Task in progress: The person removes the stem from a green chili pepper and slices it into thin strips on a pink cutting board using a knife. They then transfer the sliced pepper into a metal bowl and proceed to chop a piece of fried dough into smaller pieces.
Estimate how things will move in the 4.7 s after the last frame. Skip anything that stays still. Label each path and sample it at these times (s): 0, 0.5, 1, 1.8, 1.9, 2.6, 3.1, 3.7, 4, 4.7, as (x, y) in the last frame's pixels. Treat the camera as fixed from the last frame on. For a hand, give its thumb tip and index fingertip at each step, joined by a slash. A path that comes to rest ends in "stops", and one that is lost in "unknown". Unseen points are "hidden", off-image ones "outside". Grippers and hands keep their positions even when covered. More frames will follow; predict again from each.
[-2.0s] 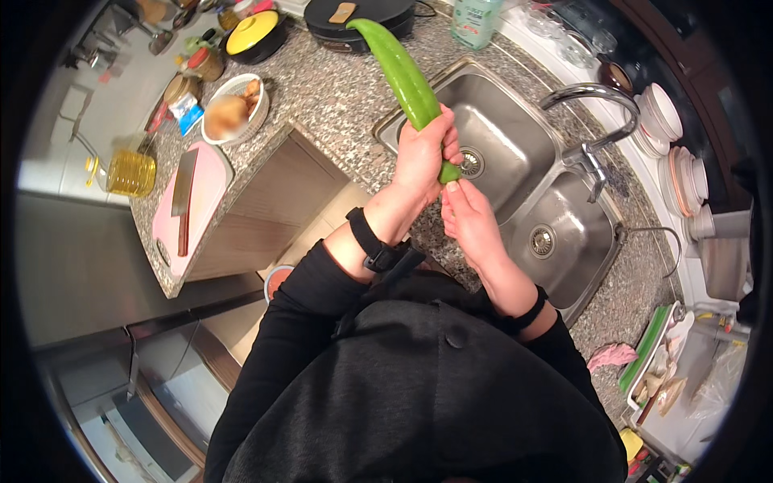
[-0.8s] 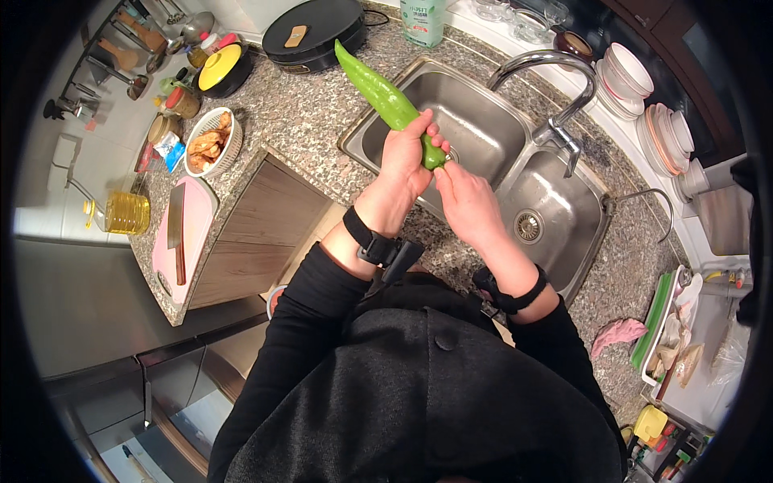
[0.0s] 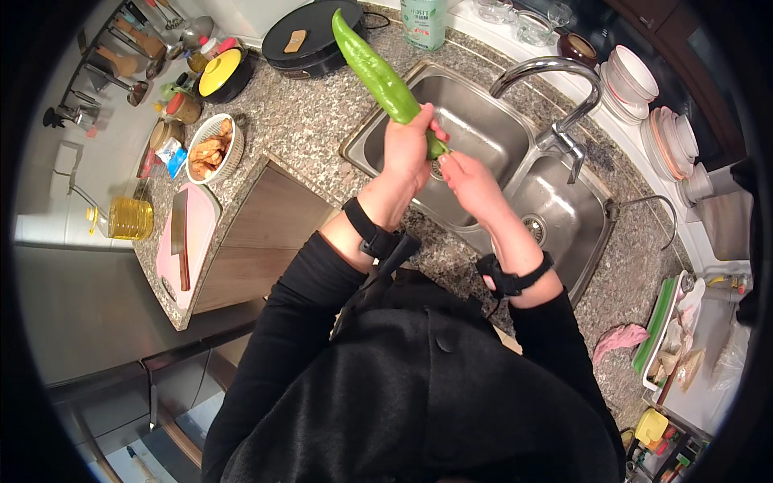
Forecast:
long green chili pepper: (385, 85) (355, 70) (400, 43) (218, 376) (220, 382) (184, 344) (183, 266) (185, 251) (188, 251) (192, 254)
chili stem with core: (444, 153) (510, 167) (494, 146) (271, 319) hidden hidden hidden hidden hidden hidden
cleaver with wooden handle: (180, 232) (180, 232) (180, 232) (180, 232) (180, 232) (183, 232) (192, 209) (204, 200) (198, 199) (214, 220)
left hand: (427, 105)/(426, 112) (366, 72)/(385, 80) (436, 71)/(438, 60) (228, 360)/(224, 351) (229, 365)/(226, 357) (184, 316)/(182, 313) (181, 241)/(191, 235) (190, 256)/(189, 259) (192, 253)/(185, 246) (196, 263)/(192, 251)
right hand: (440, 157)/(444, 177) (509, 183)/(501, 195) (498, 165)/(493, 168) (277, 319)/(281, 307) (264, 326)/(266, 313) (203, 281)/(190, 275) (220, 226)/(218, 228) (226, 211)/(221, 186) (211, 208)/(210, 191) (229, 224)/(233, 227)

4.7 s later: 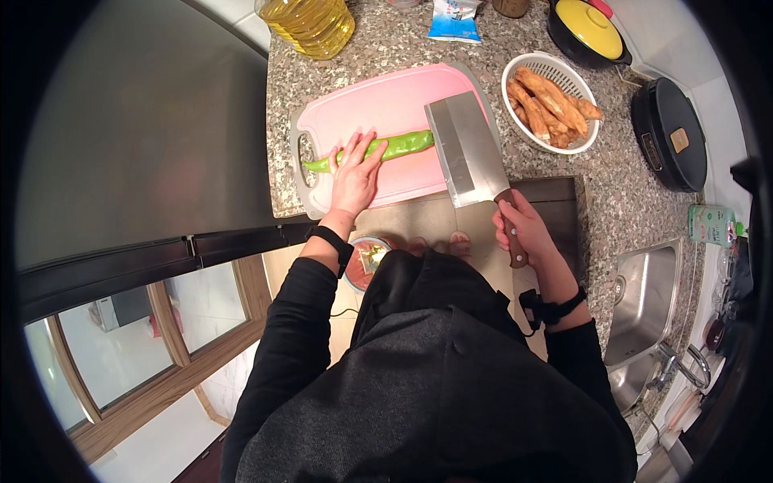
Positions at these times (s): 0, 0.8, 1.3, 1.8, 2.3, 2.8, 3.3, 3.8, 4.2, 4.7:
long green chili pepper: (382, 149) (380, 150) (377, 151) (380, 150) (393, 139) (393, 134) (390, 131) (391, 133) (390, 133) (381, 141)
cleaver with wooden handle: (470, 161) (439, 147) (453, 156) (416, 169) (431, 153) (405, 167) (385, 174) (498, 154) (479, 118) (466, 116)
left hand: (378, 163)/(386, 145) (379, 165)/(387, 146) (355, 168)/(362, 152) (358, 168)/(363, 150) (356, 168)/(357, 158) (356, 166)/(359, 158) (357, 166)/(356, 155) (361, 165)/(356, 151) (365, 151)/(369, 132) (358, 149)/(361, 143)
right hand: (501, 202)/(499, 206) (468, 185)/(469, 188) (488, 192)/(482, 194) (447, 202)/(447, 202) (463, 188)/(460, 187) (436, 204)/(437, 204) (408, 217)/(412, 212) (520, 212)/(522, 208) (511, 172)/(519, 158) (508, 156)/(514, 147)

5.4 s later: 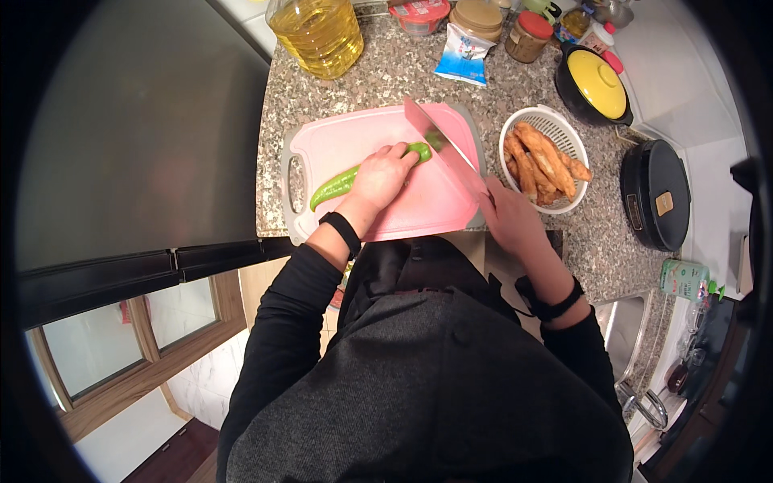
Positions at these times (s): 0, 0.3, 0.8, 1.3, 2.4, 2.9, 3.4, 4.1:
cleaver with wooden handle: (449, 151) (442, 162) (428, 151) (439, 164) (418, 145) (404, 136) (433, 158) (428, 163)
left hand: (403, 174)/(414, 155) (406, 168)/(419, 158) (406, 169)/(419, 153) (405, 175)/(415, 163) (398, 173)/(408, 162) (397, 175)/(408, 164) (379, 184)/(385, 160) (397, 183)/(404, 171)
right hand: (482, 195)/(487, 189) (484, 205)/(491, 199) (467, 193)/(469, 183) (482, 209)/(486, 201) (454, 180)/(459, 175) (437, 167)/(442, 165) (463, 193)/(468, 189) (470, 206)/(478, 203)

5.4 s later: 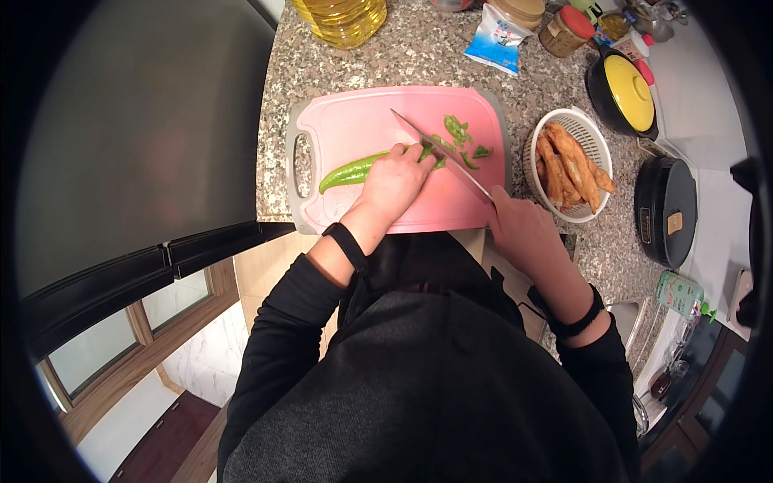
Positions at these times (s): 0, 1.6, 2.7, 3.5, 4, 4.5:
cleaver with wooden handle: (444, 156) (402, 128) (420, 136) (399, 127) (424, 152) (411, 125)
left hand: (418, 172)/(427, 159) (409, 175)/(415, 166) (395, 178)/(402, 166) (397, 180)/(405, 166) (405, 173)/(410, 164) (391, 177)/(397, 165)
right hand: (494, 208)/(497, 201) (436, 168)/(443, 161) (462, 175)/(471, 175) (440, 166)/(444, 163) (471, 194)/(477, 190) (451, 164)/(460, 162)

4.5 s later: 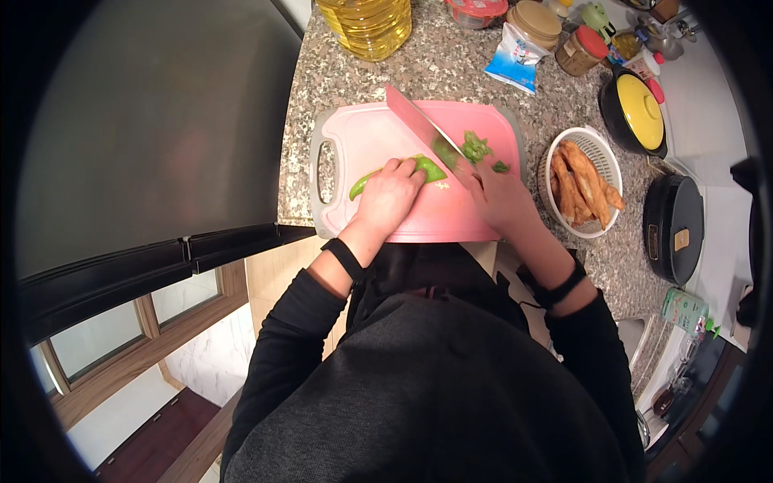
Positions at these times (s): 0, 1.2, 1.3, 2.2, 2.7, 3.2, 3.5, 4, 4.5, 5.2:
long green chili pepper: (389, 173) (385, 169) (385, 169) (403, 166) (414, 168) (415, 172) (412, 172) (412, 174) (410, 176) (404, 176)
cleaver with wooden handle: (434, 139) (427, 155) (413, 142) (420, 142) (400, 145) (431, 171) (400, 144) (389, 147) (421, 177) (404, 170)
left hand: (411, 188)/(418, 176) (418, 183)/(424, 174) (418, 182)/(424, 174) (409, 183)/(418, 171) (408, 184)/(416, 173) (404, 188)/(410, 176) (400, 187)/(408, 174) (401, 190)/(408, 176) (397, 191)/(403, 177) (391, 192)/(398, 176)
right hand: (471, 178)/(478, 176) (472, 195)/(476, 193) (452, 179)/(458, 177) (457, 178)/(467, 184) (443, 181)/(450, 181) (481, 215)/(484, 213) (441, 180)/(442, 176) (430, 184)/(440, 181) (464, 213)/(471, 213) (450, 207)/(455, 203)

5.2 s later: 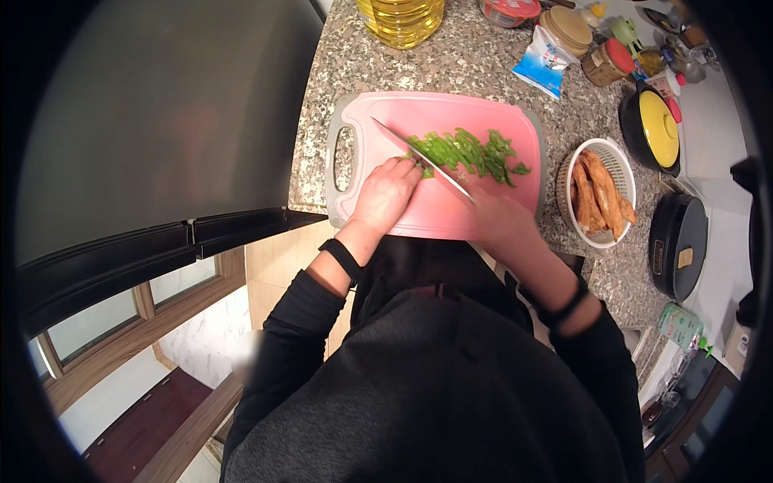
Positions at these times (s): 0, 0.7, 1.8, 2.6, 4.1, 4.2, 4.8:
long green chili pepper: (424, 169) (426, 166) (426, 162) (418, 164) (400, 161) stops
cleaver with wooden handle: (426, 163) (420, 151) (446, 169) (409, 147) (409, 155) (420, 167) (416, 164)
left hand: (410, 185)/(418, 168) (412, 183)/(422, 167) (410, 177)/(419, 163) (403, 176)/(412, 164) (395, 170)/(399, 167) stops
right hand: (471, 205)/(475, 202) (467, 195)/(473, 197) (495, 206)/(493, 190) (452, 189)/(459, 187) (458, 192)/(459, 181) (473, 201)/(477, 192) (468, 203)/(467, 183)

